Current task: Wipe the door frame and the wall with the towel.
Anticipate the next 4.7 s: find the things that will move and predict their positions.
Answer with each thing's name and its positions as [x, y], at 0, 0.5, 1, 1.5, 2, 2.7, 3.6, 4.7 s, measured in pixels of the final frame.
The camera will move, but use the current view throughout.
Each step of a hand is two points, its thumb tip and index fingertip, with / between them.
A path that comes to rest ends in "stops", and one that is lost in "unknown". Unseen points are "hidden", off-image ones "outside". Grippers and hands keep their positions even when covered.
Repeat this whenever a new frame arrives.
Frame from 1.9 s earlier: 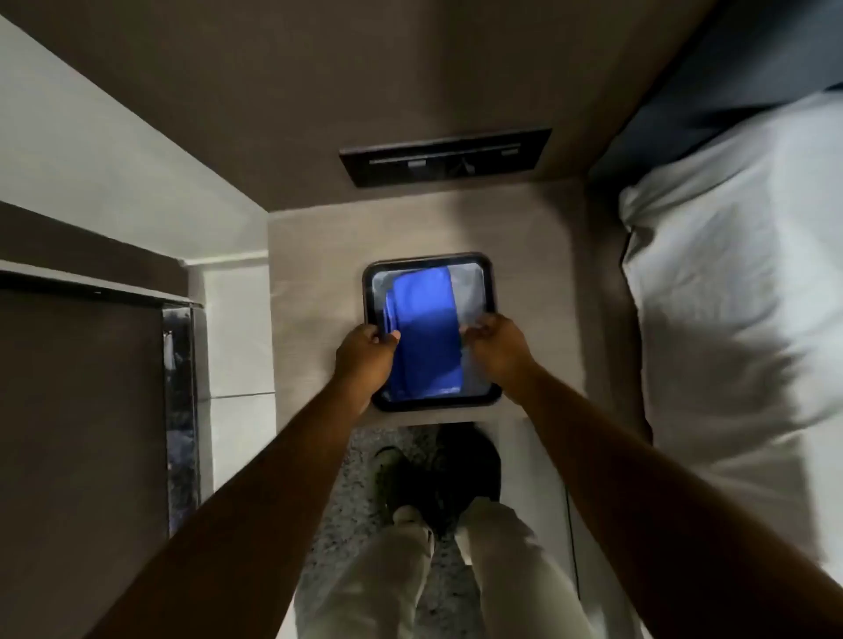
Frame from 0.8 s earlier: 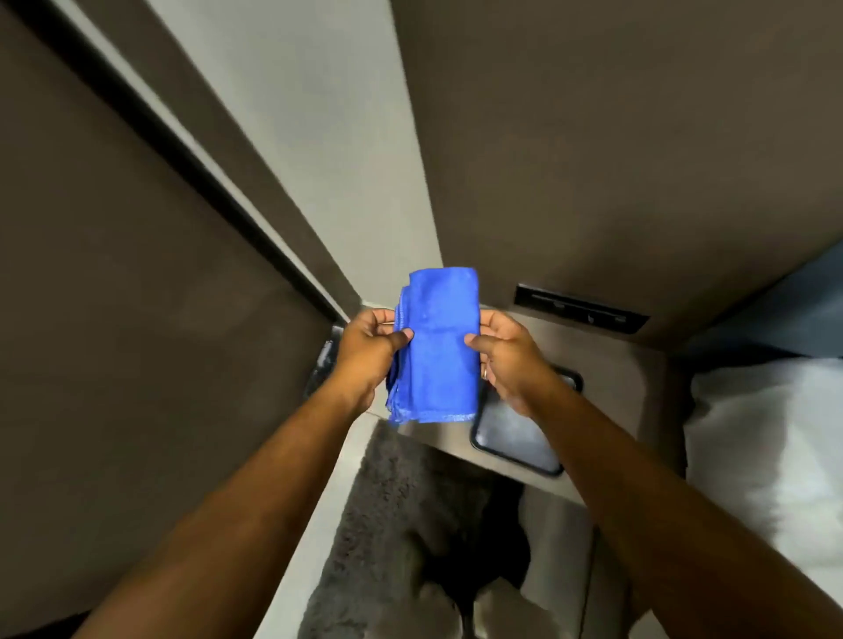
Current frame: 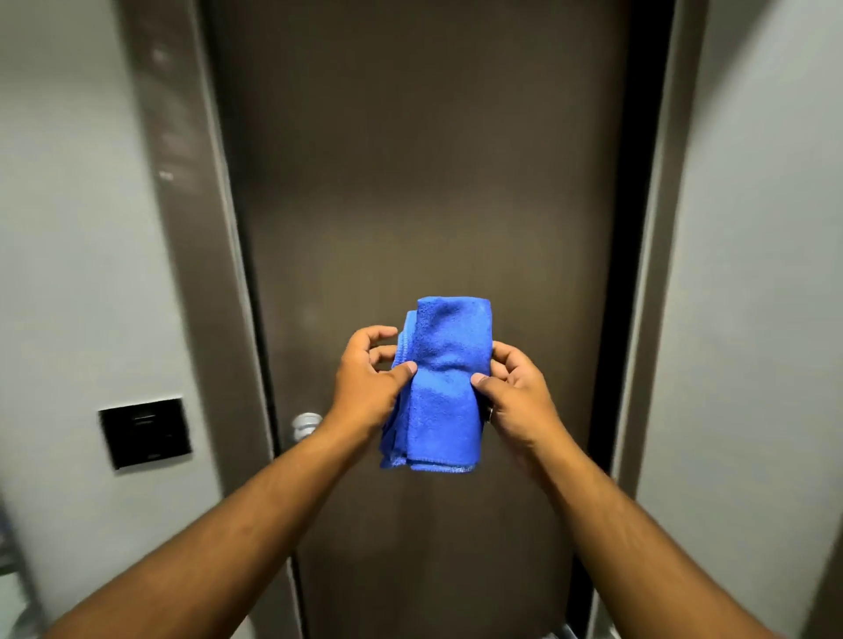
blue folded towel: [441, 383] [202, 274] [182, 239] [176, 238] [167, 148] [170, 152] outside outside
left hand: [404, 362]/[389, 331] [167, 256]/[149, 229] [151, 230]/[141, 190] [67, 179]/[14, 117] [81, 153]/[23, 76] [73, 97]/[20, 19] [45, 39]/outside [45, 42]/outside
right hand: [464, 376]/[460, 345] [246, 267]/[236, 217] [197, 231]/[215, 196] [155, 231]/[169, 184] [144, 144]/[157, 93] [133, 133]/[142, 80] outside outside

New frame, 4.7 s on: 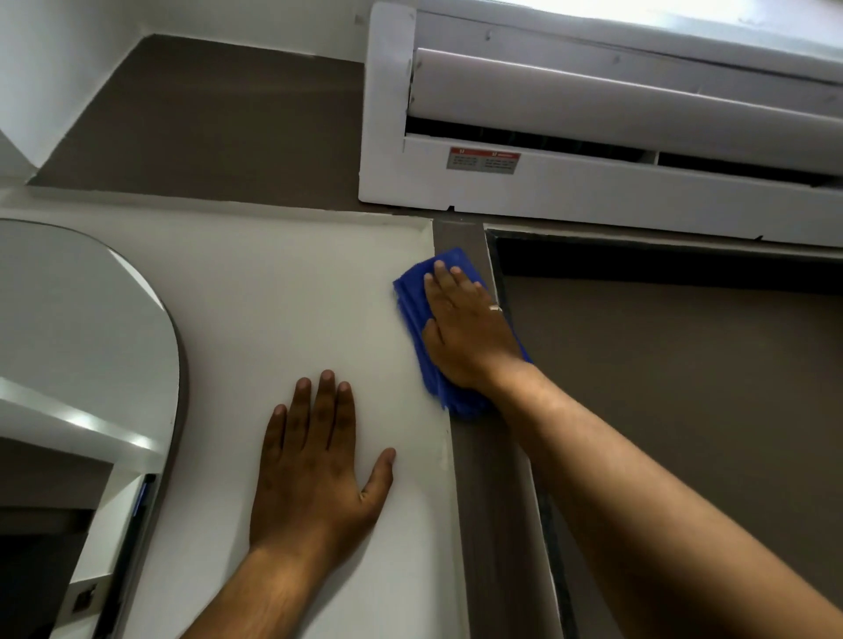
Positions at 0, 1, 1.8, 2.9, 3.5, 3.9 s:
blue folded towel: [456, 332] [488, 454] [515, 476] outside outside outside
left hand: [387, 448]/[333, 375] [386, 467]/[332, 389] [376, 577]/[329, 482] outside/[318, 630] outside outside
right hand: [430, 315]/[431, 270] [468, 445]/[469, 380] [495, 454]/[514, 400] outside/[527, 616] outside outside

